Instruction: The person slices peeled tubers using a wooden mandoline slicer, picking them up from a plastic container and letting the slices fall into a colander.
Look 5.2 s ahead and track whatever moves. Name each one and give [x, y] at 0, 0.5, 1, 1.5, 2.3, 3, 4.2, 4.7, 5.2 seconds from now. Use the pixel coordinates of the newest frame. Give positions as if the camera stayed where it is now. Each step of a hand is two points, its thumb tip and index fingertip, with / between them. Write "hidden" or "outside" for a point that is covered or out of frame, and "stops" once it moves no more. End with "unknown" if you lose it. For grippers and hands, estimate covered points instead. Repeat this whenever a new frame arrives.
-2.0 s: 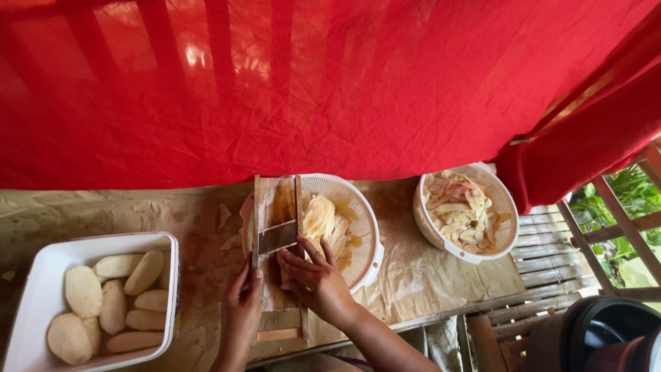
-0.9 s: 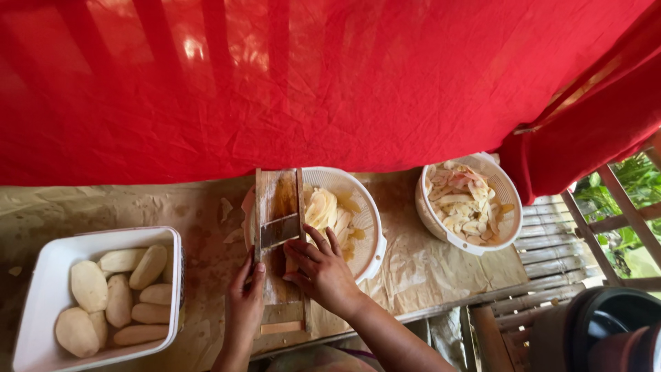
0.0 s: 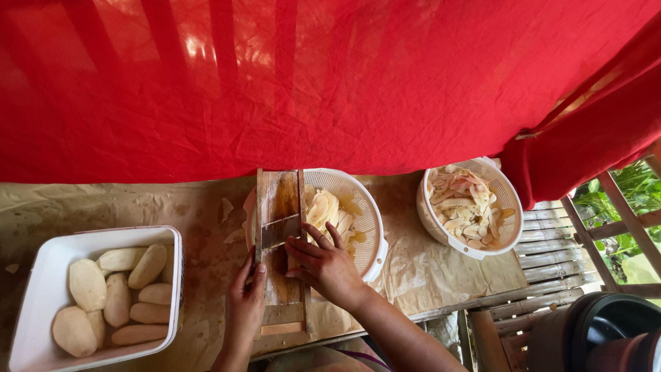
small peeled tuber piece: [293, 260] [290, 212] [291, 260] [288, 214] [291, 240] [289, 242] [291, 229] [290, 243] [293, 246]
right hand: [290, 276]/[287, 249] [287, 225]/[282, 205] [286, 279]/[283, 254] [286, 226]/[281, 208] [288, 252]/[283, 233] [286, 254]/[284, 229] [288, 241]/[286, 220] [286, 257]/[284, 232] [291, 254]/[290, 231]

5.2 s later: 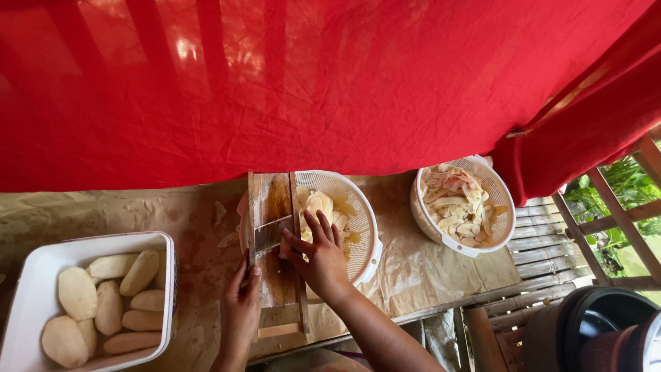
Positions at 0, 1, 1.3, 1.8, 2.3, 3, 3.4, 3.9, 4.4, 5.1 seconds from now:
small peeled tuber piece: [286, 246] [286, 252] [285, 239] [273, 231] [270, 260] [275, 251] [273, 252] [271, 243] [268, 233] [280, 243]
right hand: [284, 255]/[284, 232] [284, 260]/[283, 241] [283, 247]/[281, 231] [277, 239]/[277, 225] [272, 269]/[266, 258] [280, 261]/[271, 249] [276, 263]/[268, 251] [270, 250]/[268, 237] [269, 240]/[268, 227] [281, 248]/[283, 237]

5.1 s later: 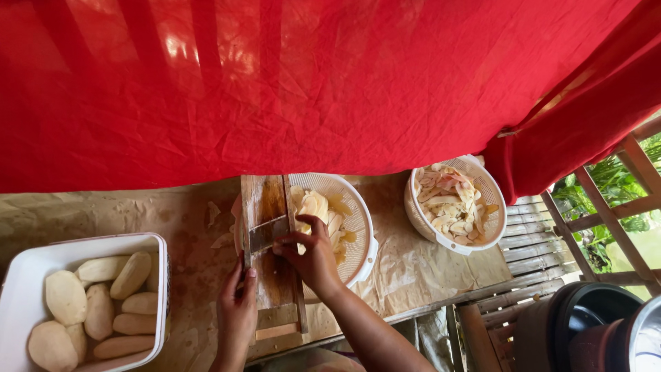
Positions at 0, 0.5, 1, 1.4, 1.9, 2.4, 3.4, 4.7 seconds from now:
wooden mandoline slicer: [270, 251] [269, 251] [271, 255] [244, 244] [238, 243] [242, 241] [258, 238] [258, 238]
small peeled tuber piece: [278, 246] [278, 231] [284, 247] [309, 246] hidden hidden hidden hidden
large oval peeled tuber: [65, 297] [65, 297] [65, 297] [65, 297] [65, 297] [65, 297] [65, 297] [114, 283]
left hand: [252, 273]/[245, 256] [252, 270]/[245, 253] [254, 277]/[245, 259] [214, 262]/[214, 249] [211, 256]/[228, 251] [209, 265]/[223, 254] [322, 313]/[311, 275] [95, 280]/[118, 264]
right hand: [278, 250]/[280, 240] [274, 235]/[281, 225] [283, 252]/[290, 241] [309, 245]/[312, 242] [285, 248]/[277, 247] [281, 229]/[277, 216] [341, 232]/[345, 208] [330, 231]/[337, 210]

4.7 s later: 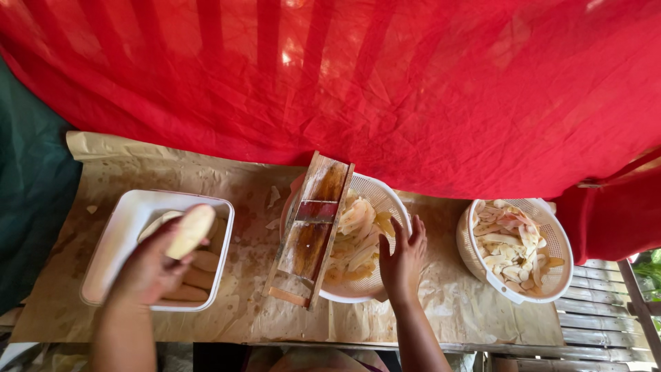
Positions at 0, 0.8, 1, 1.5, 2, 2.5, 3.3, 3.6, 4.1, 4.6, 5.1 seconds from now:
wooden mandoline slicer: [312, 227] [315, 229] [329, 238] [325, 227] stops
large oval peeled tuber: [190, 231] [334, 269] [345, 266] [331, 197] [338, 256] [334, 230] [336, 245] [332, 177] [332, 180] [332, 227] [335, 255]
left hand: [175, 225]/[192, 217] [296, 243]/[280, 222] [314, 264]/[293, 241] [309, 257]/[295, 237] [312, 240]/[300, 220] [310, 240]/[298, 216] stops
right hand: [379, 236]/[391, 217] [333, 284]/[342, 258] [344, 282]/[348, 254] [330, 213]/[331, 189] [333, 276]/[340, 242] [331, 249]/[335, 220] [333, 268]/[333, 235] [326, 186]/[336, 163] [330, 197]/[337, 171] [329, 249]/[337, 216] [333, 272]/[337, 236]

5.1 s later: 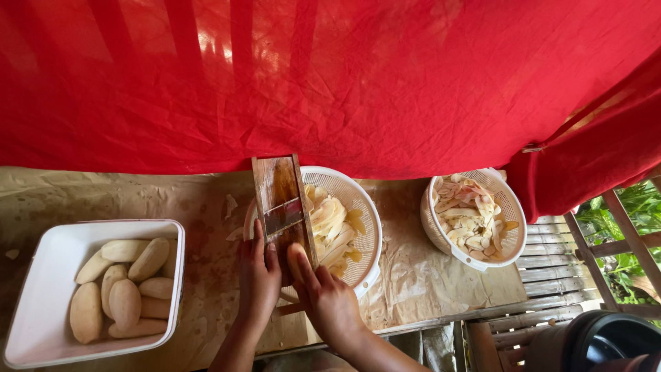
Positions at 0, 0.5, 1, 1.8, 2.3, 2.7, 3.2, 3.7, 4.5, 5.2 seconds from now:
wooden mandoline slicer: [284, 231] [283, 232] [287, 233] [245, 233] [254, 241] [282, 247] stops
large oval peeled tuber: [296, 260] [291, 221] [284, 178] [259, 170] [265, 180] [286, 191] [296, 267] [291, 192] [296, 261] [295, 278]
left hand: [272, 246]/[256, 219] [271, 248]/[256, 219] [273, 246]/[257, 219] [224, 237]/[215, 212] [234, 246]/[225, 218] [265, 260]/[250, 231] [267, 259]/[252, 243] [269, 256]/[255, 234] stops
right hand: [299, 277]/[297, 240] [291, 245]/[293, 212] [282, 188]/[285, 155] [285, 226]/[292, 210] [311, 220]/[312, 214] [308, 213]/[306, 196] [289, 301]/[283, 260] [282, 214]/[285, 177] [293, 287]/[291, 248] [288, 295]/[288, 258]

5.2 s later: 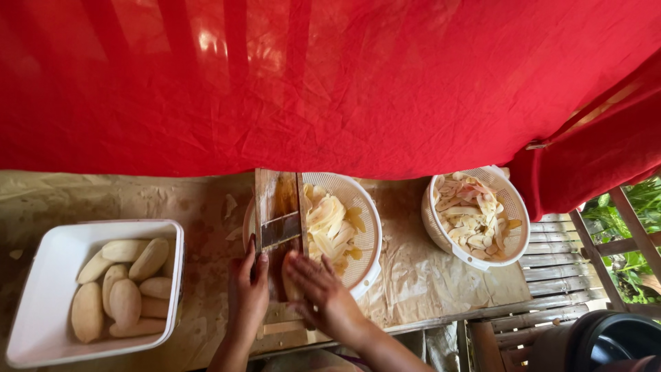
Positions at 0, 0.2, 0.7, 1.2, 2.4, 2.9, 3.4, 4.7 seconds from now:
wooden mandoline slicer: [281, 248] [283, 246] [282, 247] [283, 247] [283, 248] [281, 250] [282, 248] [251, 242]
large oval peeled tuber: [292, 276] [281, 221] [287, 261] [289, 269] [289, 249] [291, 210] [283, 198] [261, 191]
left hand: [266, 255]/[253, 236] [267, 257]/[254, 236] [263, 255]/[254, 236] [261, 258]/[254, 242] [264, 257]/[255, 238] [262, 257]/[254, 238] [264, 258]/[255, 238] [225, 243]/[225, 224]
right hand: [285, 293]/[285, 256] [276, 245]/[274, 210] [282, 286]/[280, 247] [283, 295]/[282, 253] [285, 268]/[282, 233] [287, 221]/[286, 189] [276, 211]/[278, 180] [314, 258]/[316, 248]

